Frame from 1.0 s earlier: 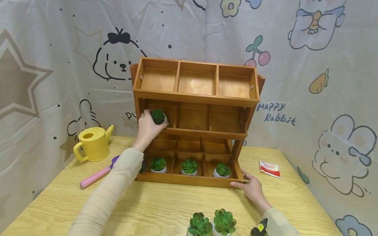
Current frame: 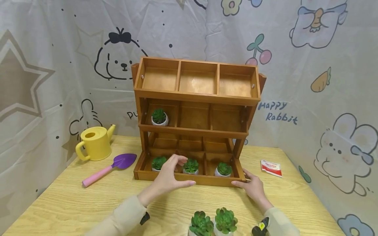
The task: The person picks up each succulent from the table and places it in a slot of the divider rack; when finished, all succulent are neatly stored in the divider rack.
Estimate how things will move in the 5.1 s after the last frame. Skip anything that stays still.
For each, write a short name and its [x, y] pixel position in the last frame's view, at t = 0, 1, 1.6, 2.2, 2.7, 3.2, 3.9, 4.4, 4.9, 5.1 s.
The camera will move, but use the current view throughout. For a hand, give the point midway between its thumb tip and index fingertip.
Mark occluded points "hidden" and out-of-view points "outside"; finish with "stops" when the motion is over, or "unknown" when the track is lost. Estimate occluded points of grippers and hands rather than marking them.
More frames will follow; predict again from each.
leafy green succulent in white pot: [201, 226] [201, 226] [201, 226] [201, 226] [201, 226] [201, 224] [202, 200] [206, 182] [205, 173] [202, 165]
left hand: [191, 169] [200, 217] [199, 224] [201, 226] [199, 226] [200, 225] [203, 199] [208, 182] [208, 172] [206, 164]

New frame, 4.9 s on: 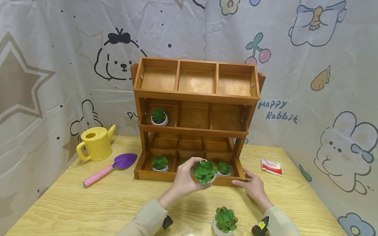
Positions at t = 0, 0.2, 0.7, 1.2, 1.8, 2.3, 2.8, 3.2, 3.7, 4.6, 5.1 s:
leafy green succulent in white pot: [205, 172] [202, 165] [201, 154] [197, 143] [194, 136] [194, 132] [194, 126] [195, 124] [195, 120] [196, 120] [197, 118]
left hand: [208, 171] [206, 163] [205, 152] [199, 144] [196, 136] [195, 131] [196, 126] [197, 124] [196, 119] stops

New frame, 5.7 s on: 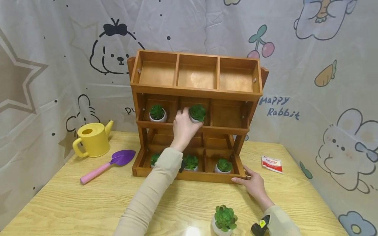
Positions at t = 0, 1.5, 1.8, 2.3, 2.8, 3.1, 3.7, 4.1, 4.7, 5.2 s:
left hand: [196, 116] [194, 116] [195, 116] [210, 148] [219, 192] [220, 207] [220, 218] [221, 218] [222, 220] [224, 220]

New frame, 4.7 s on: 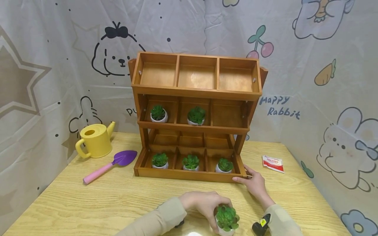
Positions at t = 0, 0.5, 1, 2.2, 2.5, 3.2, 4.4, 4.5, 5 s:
red-tipped green succulent in white pot: [226, 220] [227, 219] [226, 217] [232, 190] [234, 187] [237, 170] [234, 143] [233, 141] [233, 138]
left hand: [223, 219] [225, 219] [225, 215] [231, 189] [233, 187] [237, 170] [235, 143] [234, 141] [233, 138]

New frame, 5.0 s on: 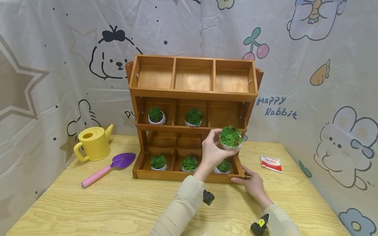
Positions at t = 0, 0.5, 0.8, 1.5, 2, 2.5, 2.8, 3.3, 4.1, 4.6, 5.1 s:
red-tipped green succulent in white pot: [230, 138] [229, 134] [229, 130] [230, 121] [229, 120] [228, 118] [229, 118] [229, 115] [230, 117] stops
left hand: [230, 139] [229, 135] [228, 130] [229, 122] [228, 120] [228, 118] [228, 118] [228, 118] stops

